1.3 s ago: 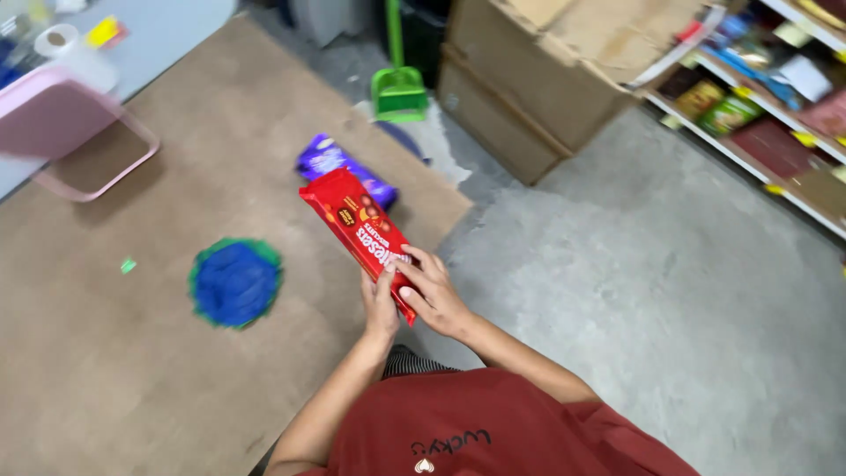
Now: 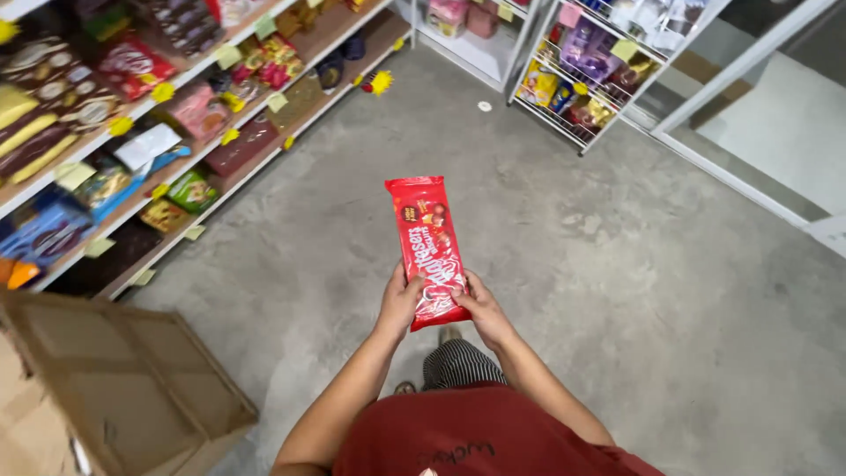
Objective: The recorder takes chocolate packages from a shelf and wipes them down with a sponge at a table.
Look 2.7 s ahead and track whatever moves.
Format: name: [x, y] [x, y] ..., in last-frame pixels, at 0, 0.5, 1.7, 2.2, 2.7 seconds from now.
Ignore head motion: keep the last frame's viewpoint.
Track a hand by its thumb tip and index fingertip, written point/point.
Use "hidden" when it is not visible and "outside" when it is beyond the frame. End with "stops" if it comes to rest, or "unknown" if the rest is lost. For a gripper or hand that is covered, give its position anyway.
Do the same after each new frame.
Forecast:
red Maltesers biscuit package: [428, 251] [457, 100] outside outside outside
left hand: [422, 277]/[419, 258] [453, 114]/[451, 111] outside outside outside
right hand: [455, 291]/[451, 269] [480, 116]/[474, 109] outside outside outside

